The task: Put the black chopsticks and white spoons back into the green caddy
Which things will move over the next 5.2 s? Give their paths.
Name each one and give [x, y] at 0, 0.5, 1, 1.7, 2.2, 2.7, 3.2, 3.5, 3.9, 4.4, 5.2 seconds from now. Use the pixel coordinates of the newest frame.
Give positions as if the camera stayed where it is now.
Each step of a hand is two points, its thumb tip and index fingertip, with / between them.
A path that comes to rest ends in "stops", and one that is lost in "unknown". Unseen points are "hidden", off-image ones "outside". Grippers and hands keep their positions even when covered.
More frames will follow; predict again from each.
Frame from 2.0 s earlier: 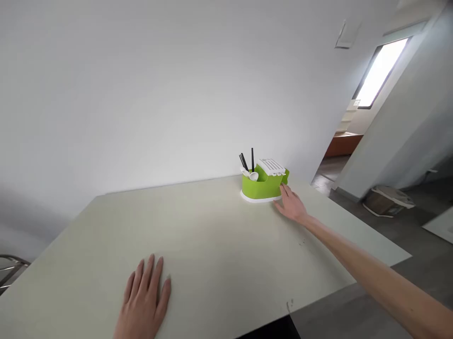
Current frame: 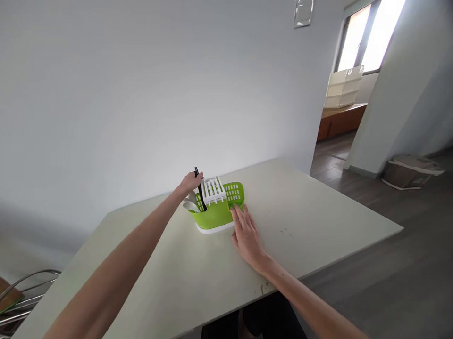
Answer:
bunch of black chopsticks: [200, 191] [172, 179] [112, 244] [106, 298] [110, 286] stops
bunch of white spoons: [191, 203] [191, 203] [191, 203] [191, 203] [191, 203] [191, 203] [199, 195] [192, 198] [145, 201] [129, 265] [137, 269]
left hand: [205, 173]/[201, 181] [148, 164]/[151, 165] [88, 223]/[84, 227] [128, 245]/[129, 244] [138, 236]/[132, 230] [202, 202]/[196, 190] [205, 201]/[197, 192] [196, 192]/[190, 184] [143, 191]/[139, 195] [137, 252]/[130, 255] [150, 248]/[144, 250]

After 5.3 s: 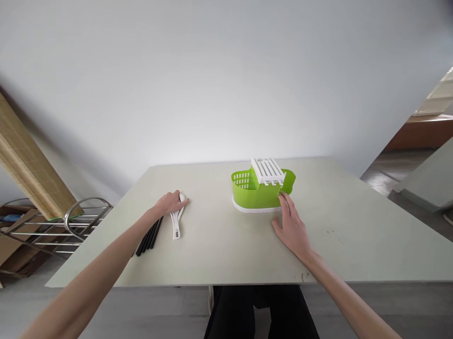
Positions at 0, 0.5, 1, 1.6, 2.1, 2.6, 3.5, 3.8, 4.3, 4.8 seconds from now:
green utensil caddy: [262, 189] [262, 189] [262, 189] [240, 177] [183, 172] [178, 175] [170, 179] stops
left hand: [189, 200]/[180, 201] [188, 186]/[178, 190] [279, 166]/[271, 153] [249, 169]/[249, 155] [182, 161]/[182, 149] [175, 165]/[175, 152] [239, 221]/[232, 204] [238, 221]/[232, 206] [238, 221]/[232, 206] [230, 214]/[230, 204]
right hand: [279, 217]/[280, 193] [278, 216]/[280, 193] [280, 215]/[282, 192] [282, 218]/[285, 193] [278, 221]/[277, 200] [279, 221]/[277, 201] [275, 221]/[271, 206] [268, 221]/[271, 207] unknown

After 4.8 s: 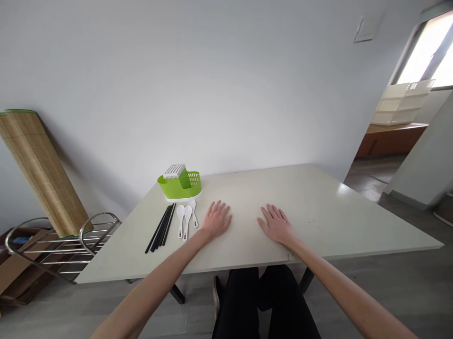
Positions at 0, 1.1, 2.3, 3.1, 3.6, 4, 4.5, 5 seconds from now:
green utensil caddy: [180, 185] [193, 178] [245, 175] stops
bunch of white spoons: [186, 218] [186, 218] [186, 218] [186, 218] [190, 216] [195, 214] [215, 211] [254, 209]
left hand: [228, 212]/[228, 205] [186, 183]/[182, 168] [243, 179]/[244, 162] [213, 190]/[210, 180] [199, 215]/[193, 202] [204, 214]/[201, 201] [224, 212]/[221, 199] [265, 211]/[261, 198]
right hand: [258, 218]/[262, 207] [261, 217]/[262, 208] [262, 215]/[261, 205] [263, 218]/[262, 208] [263, 219]/[262, 210] [263, 219]/[262, 209] [263, 218]/[261, 209] [273, 207]/[273, 200]

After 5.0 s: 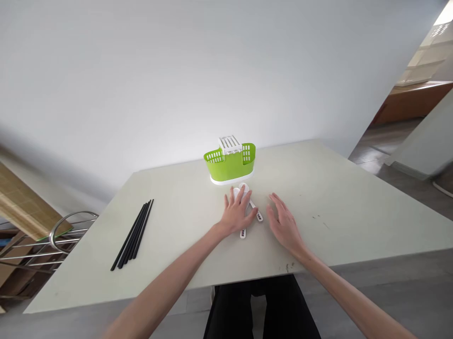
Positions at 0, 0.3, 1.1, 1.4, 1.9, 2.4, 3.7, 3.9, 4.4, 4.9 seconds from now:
bunch of black chopsticks: [134, 234] [134, 234] [134, 234] [132, 236] [182, 233] [203, 231] [208, 228] stops
bunch of white spoons: [245, 206] [263, 204] stops
pair of black chopsticks: hidden hidden hidden hidden hidden hidden hidden hidden [200, 231] [187, 226]
left hand: [258, 210]/[253, 191] [276, 210]/[272, 190] [191, 209]/[187, 194] [148, 228]/[148, 211] [193, 225]/[194, 209] [211, 221]/[211, 206] [200, 223]/[204, 210] [201, 229]/[198, 212] [200, 229]/[197, 213] [188, 227]/[186, 223]
right hand: [269, 206]/[269, 194] [273, 204]/[273, 192] [275, 206]/[274, 194] [274, 206]/[276, 196] [274, 206]/[278, 195] [248, 175]/[245, 161] [246, 186]/[249, 170] [266, 186]/[272, 169] [281, 195]/[287, 183] [280, 195]/[285, 184]

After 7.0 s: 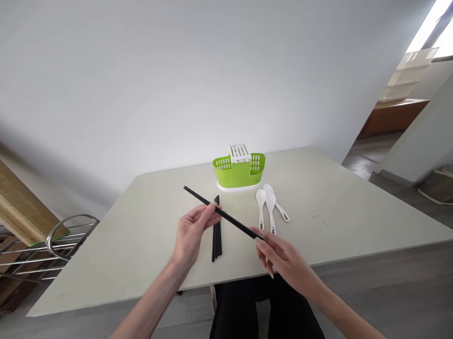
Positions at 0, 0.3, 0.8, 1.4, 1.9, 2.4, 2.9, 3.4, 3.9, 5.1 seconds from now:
pair of black chopsticks: [223, 214] [185, 153] [222, 145] [224, 149] [222, 150] [225, 151] stops
pair of black chopsticks: hidden hidden hidden hidden hidden hidden hidden [209, 234] [211, 226] [173, 206]
left hand: [214, 204]/[217, 207] [185, 147]/[185, 151] [225, 141]/[218, 143] [229, 150]/[222, 153] [226, 148]/[221, 149] [229, 151]/[223, 152] [208, 165]/[206, 168] [211, 216]/[203, 211] [213, 210]/[204, 211] [181, 206]/[179, 210]
right hand: [259, 239]/[248, 231] [300, 207]/[296, 201] [302, 206]/[297, 205] [302, 206]/[298, 205] [301, 206]/[296, 207] [300, 206]/[296, 207] [301, 207]/[297, 208] [302, 209]/[298, 208] stops

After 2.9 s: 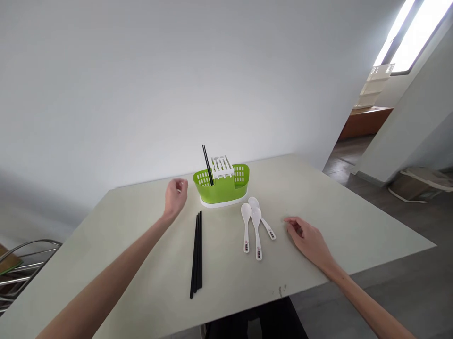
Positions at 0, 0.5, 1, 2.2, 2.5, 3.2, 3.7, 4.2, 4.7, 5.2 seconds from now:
pair of black chopsticks: hidden [191, 262] [193, 251] [148, 231] [148, 210] [149, 214] [153, 158] [185, 154] [198, 164] [201, 166]
left hand: [188, 181]/[187, 184] [193, 240]/[185, 233] [196, 232]/[186, 234] [158, 231]/[155, 236] [148, 209]/[145, 210] [152, 214]/[146, 214] [157, 158]/[148, 156] [188, 150]/[179, 148] [201, 164]/[196, 162] [204, 167]/[199, 165]

